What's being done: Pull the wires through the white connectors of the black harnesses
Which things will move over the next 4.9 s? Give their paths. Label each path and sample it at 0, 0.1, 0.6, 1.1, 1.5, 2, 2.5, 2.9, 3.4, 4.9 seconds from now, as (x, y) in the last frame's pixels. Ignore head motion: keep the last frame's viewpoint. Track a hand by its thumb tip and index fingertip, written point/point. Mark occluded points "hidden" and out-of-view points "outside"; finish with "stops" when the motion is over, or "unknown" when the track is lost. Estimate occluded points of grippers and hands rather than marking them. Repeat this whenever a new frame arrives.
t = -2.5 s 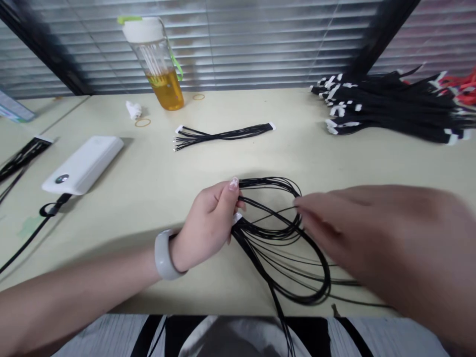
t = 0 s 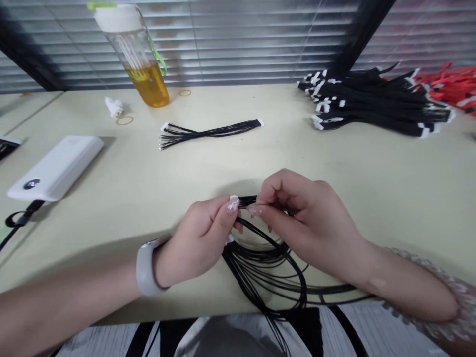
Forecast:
looped black wire harness with white connectors: (259, 253) (259, 248) (250, 225) (248, 224) (249, 221) (249, 221) (257, 230) (257, 243) (257, 246) (253, 233)
left hand: (237, 199)/(235, 229) (236, 193)/(235, 221) (221, 176)/(222, 201) (217, 177)/(223, 203) (217, 179)/(223, 205) (220, 173)/(222, 202) (223, 176)/(226, 203) (222, 182)/(227, 214) (223, 183)/(228, 216) (227, 179)/(227, 209)
right hand: (260, 205)/(264, 208) (260, 202)/(258, 198) (262, 239)/(295, 258) (244, 239)/(258, 257) (242, 232)/(257, 249) (263, 229)/(274, 240) unknown

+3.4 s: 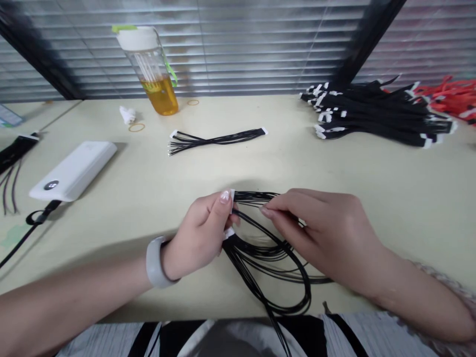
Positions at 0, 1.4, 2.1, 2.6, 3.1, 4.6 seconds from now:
looped black wire harness with white connectors: (262, 250) (258, 236) (258, 234) (261, 237) (262, 242) (263, 261)
left hand: (230, 188)/(234, 220) (234, 184)/(232, 213) (239, 184)/(233, 214) (236, 185)/(233, 213) (233, 186)/(232, 216) (239, 206)/(238, 241)
right hand: (276, 211)/(272, 219) (265, 240)/(295, 252) (257, 251)/(277, 268) (286, 245)/(294, 260) (376, 144)/(398, 68) (270, 226)/(266, 238)

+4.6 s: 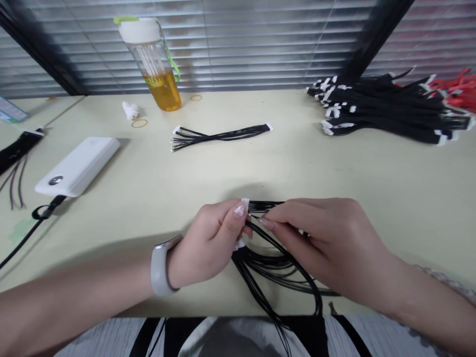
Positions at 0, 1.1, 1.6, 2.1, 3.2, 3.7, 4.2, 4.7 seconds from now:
looped black wire harness with white connectors: (268, 260) (257, 229) (257, 228) (258, 229) (267, 232) (270, 254) (269, 260) (270, 255)
left hand: (244, 203)/(242, 239) (229, 176)/(229, 206) (228, 176)/(230, 206) (229, 177)/(231, 206) (235, 177)/(234, 207) (240, 191)/(241, 225) (248, 197)/(242, 233) (249, 192)/(243, 225)
right hand: (275, 224)/(271, 237) (261, 240)/(279, 259) (265, 252)/(271, 261) (264, 248)/(275, 265) unknown

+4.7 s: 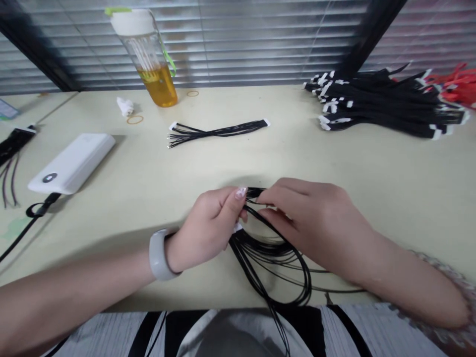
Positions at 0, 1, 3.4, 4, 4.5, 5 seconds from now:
looped black wire harness with white connectors: (268, 248) (257, 222) (257, 204) (265, 238) stops
left hand: (246, 186)/(241, 219) (232, 171)/(232, 202) (209, 155)/(220, 185) (229, 174)/(231, 207) (226, 174)/(227, 209) (228, 177)/(230, 211)
right hand: (267, 211)/(267, 210) (255, 236)/(271, 254) (371, 142)/(419, 57) (282, 207)/(287, 222) (297, 203)/(308, 223) (301, 204)/(314, 225)

